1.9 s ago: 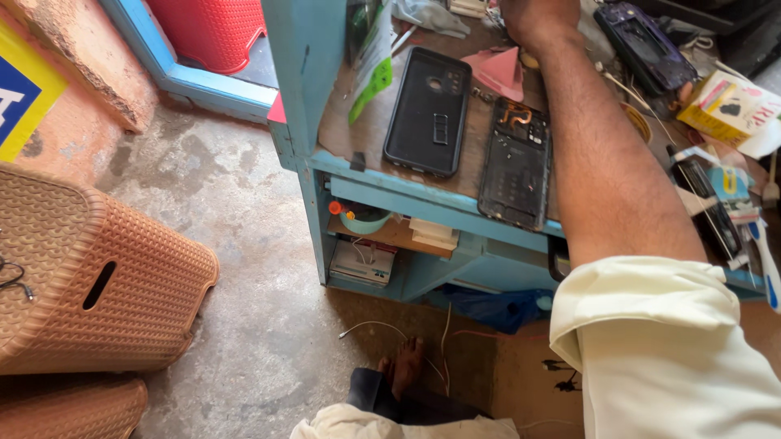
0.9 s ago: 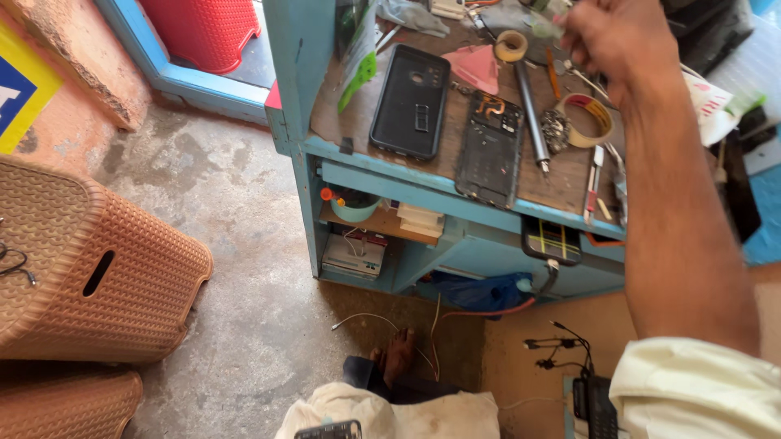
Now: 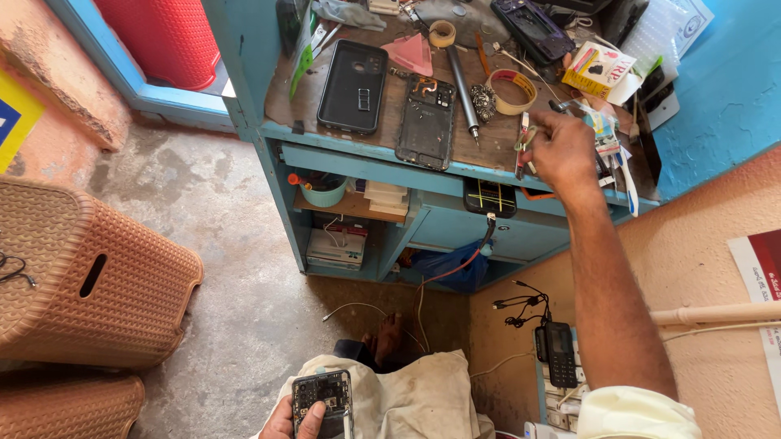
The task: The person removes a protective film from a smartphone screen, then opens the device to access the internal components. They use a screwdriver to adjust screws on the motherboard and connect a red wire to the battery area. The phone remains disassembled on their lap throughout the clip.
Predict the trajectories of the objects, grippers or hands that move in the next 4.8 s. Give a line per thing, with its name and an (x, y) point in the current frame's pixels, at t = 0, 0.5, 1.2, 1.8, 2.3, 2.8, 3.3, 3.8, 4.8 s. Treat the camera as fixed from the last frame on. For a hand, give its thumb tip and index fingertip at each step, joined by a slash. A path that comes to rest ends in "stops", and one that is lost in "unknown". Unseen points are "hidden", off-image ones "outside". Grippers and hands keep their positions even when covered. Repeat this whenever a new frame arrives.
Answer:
opened smartphone with exposed motherboard: (322, 409) (322, 410) (322, 413) (320, 414) (316, 408) (323, 415) outside outside outside
red rubber band: hidden hidden hidden hidden hidden hidden (379, 410) (386, 415) (392, 423)
yellow-green rubber band: (526, 139) (574, 106) (528, 125) (501, 124) stops
left hand: (321, 395)/(320, 382) (320, 395)/(318, 383) (319, 400)/(318, 387) (319, 397)/(316, 384) (321, 388)/(313, 382) (322, 398)/(316, 373) (363, 425)/(368, 407) (375, 424)/(375, 415) (387, 435)/(386, 424)
right hand: (534, 132)/(526, 120) (591, 114)/(586, 107) (541, 112)/(540, 108) (613, 73)/(611, 63) (574, 90)/(594, 77) (650, 38)/(637, 43) (388, 419)/(391, 418) (409, 422)/(403, 399) (397, 427)/(398, 421)

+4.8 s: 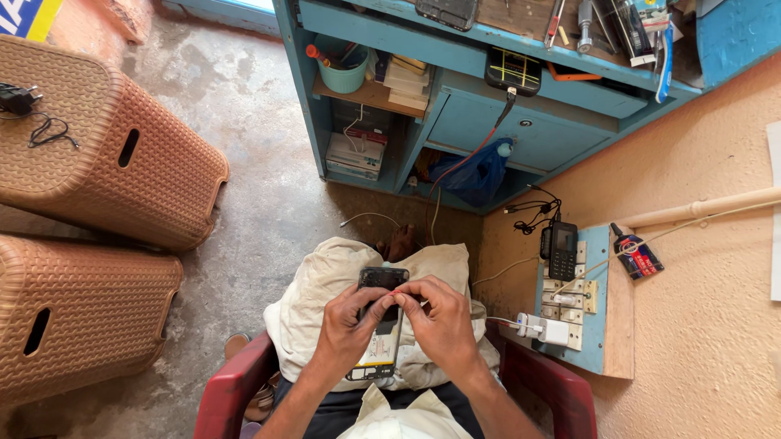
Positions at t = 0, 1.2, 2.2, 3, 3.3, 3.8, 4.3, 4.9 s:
opened smartphone with exposed motherboard: (378, 324) (392, 318) (376, 279) (383, 280) (381, 280) (363, 293) stops
red rubber band: (394, 294) (417, 281) (381, 277) (386, 278) (385, 269) (365, 291) stops
left hand: (389, 301)/(389, 294) (396, 301)/(373, 249) (368, 256)/(328, 221) (388, 273)/(379, 247) (385, 271)/(376, 243) (366, 278)/(361, 261) (365, 284)/(359, 264) (367, 287)/(362, 268)
right hand: (399, 297)/(400, 293) (403, 298)/(412, 262) (413, 311)/(388, 313) (411, 315)/(391, 314) (413, 316)/(398, 303) (556, 136)/(554, 123) outside outside

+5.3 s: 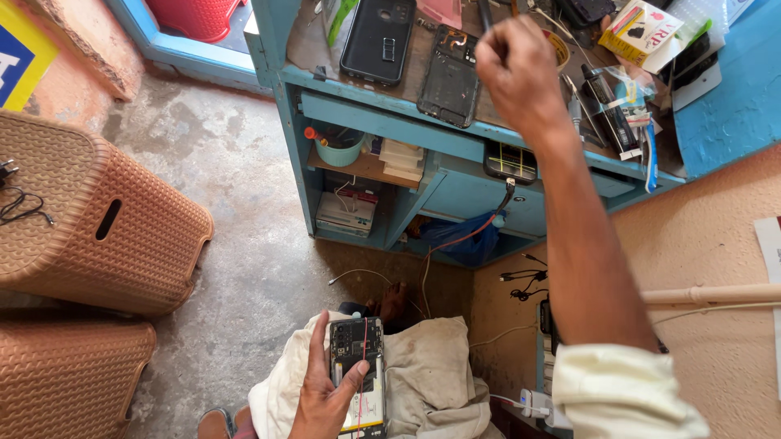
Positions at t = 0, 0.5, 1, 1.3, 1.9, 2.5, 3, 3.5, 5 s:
opened smartphone with exposed motherboard: (359, 379) (365, 390) (366, 396) (363, 392) (360, 386) (361, 377) (365, 379) (368, 378) (375, 373)
small silver precision screwdriver: (573, 116) (573, 116) (573, 116) (573, 116) (614, 122) (529, 265) (554, 281) hidden (421, 373)
red rubber band: (362, 377) (367, 390) (366, 396) (365, 392) (363, 386) (362, 377) (366, 379) (370, 378) (378, 371)
left hand: (362, 366)/(331, 315) (363, 366)/(374, 361) (366, 370)/(375, 373) (364, 369)/(374, 369) (362, 363)/(369, 364) (358, 355)/(367, 356) (363, 357)/(371, 357) (371, 357)/(377, 357) (374, 350)/(381, 351)
right hand: (484, 49)/(487, 57) (376, 377)/(383, 365) (374, 382)/(381, 370) (567, 169)/(578, 167) (622, 121)/(625, 113) (536, 265)/(532, 260) (559, 285)/(547, 266) (567, 97)/(597, 101) (416, 382)/(421, 362)

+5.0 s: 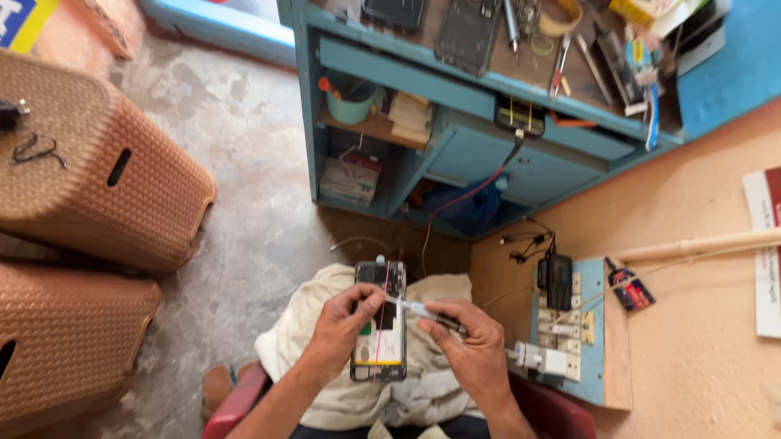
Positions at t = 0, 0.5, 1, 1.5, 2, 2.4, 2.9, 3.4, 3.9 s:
small silver precision screwdriver: (426, 313) (421, 313) (422, 314) (429, 315) (394, 317) stops
red rubber band: (382, 320) (383, 321) (382, 320) (382, 317) (386, 294) stops
left hand: (379, 299)/(385, 301) (378, 300)/(386, 299) (379, 302)/(386, 301) (383, 305)/(385, 281) (377, 311)/(341, 254) (375, 311)/(342, 255) stops
right hand: (419, 326)/(424, 308) (422, 326)/(426, 307) (422, 326)/(426, 308) (429, 324)/(434, 307) (396, 327)/(401, 310) stops

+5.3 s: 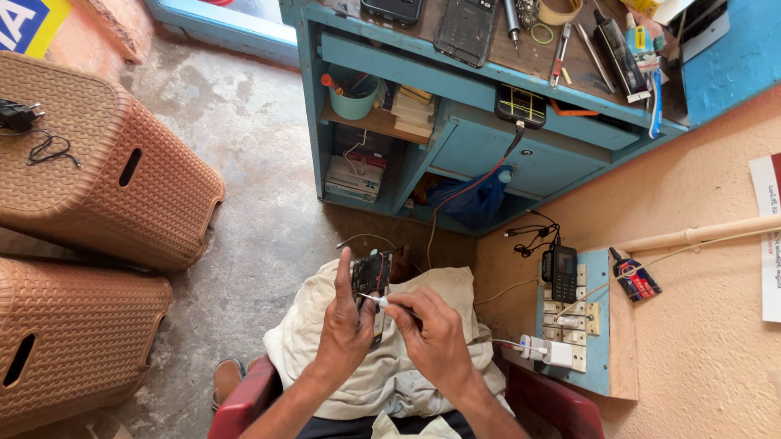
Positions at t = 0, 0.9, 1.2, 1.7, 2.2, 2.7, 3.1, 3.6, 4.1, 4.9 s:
opened smartphone with exposed motherboard: (370, 299) (369, 296) (367, 295) (370, 296) (369, 294) (369, 293) (369, 293) (373, 293) (381, 310) (377, 318)
small silver precision screwdriver: (387, 304) (389, 303) (389, 301) (389, 303) (385, 306) (388, 305) (390, 308) (390, 305) (518, 188) (489, 13)
red rubber band: (379, 278) (377, 275) (377, 274) (378, 276) (378, 275) (379, 276) (379, 275) (382, 292) (384, 309) (381, 318)
right hand: (388, 308)/(393, 295) (387, 307)/(397, 279) (385, 311)/(397, 277) (383, 303)/(392, 284) (380, 302)/(384, 292) (380, 302)/(385, 295) (378, 315)/(386, 299) (385, 308)/(390, 295) (520, 196)/(528, 180) (482, 12)/(487, 2)

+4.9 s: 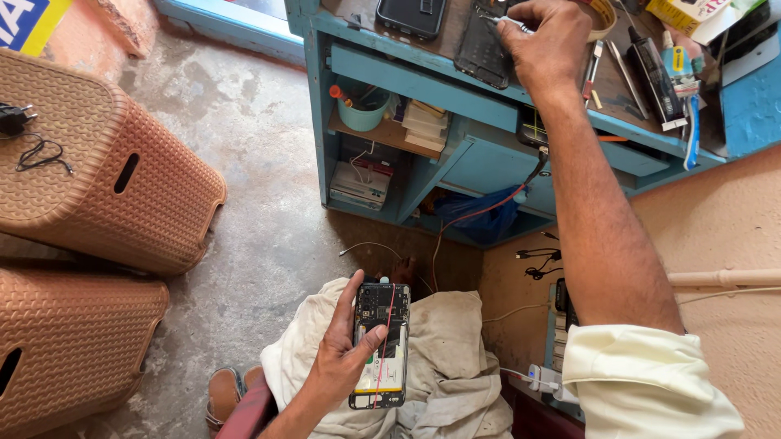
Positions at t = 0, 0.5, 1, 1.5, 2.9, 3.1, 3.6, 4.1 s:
small silver precision screwdriver: (511, 24) (466, 188) (429, 340) (437, 348) (445, 356) (452, 354) stops
left hand: (384, 329)/(358, 275) (379, 320)/(386, 303) (391, 330)/(397, 319) (393, 332)/(398, 328) (398, 341)/(405, 324) (395, 342)/(403, 326) (397, 346)/(397, 309) (398, 349)/(381, 291)
right hand: (504, 24)/(510, 13) (469, 201)/(476, 185) (422, 349)/(424, 330) (429, 356)/(429, 335) (439, 360)/(438, 339) (445, 356)/(450, 340) (442, 358)/(447, 341) (444, 353)/(451, 336)

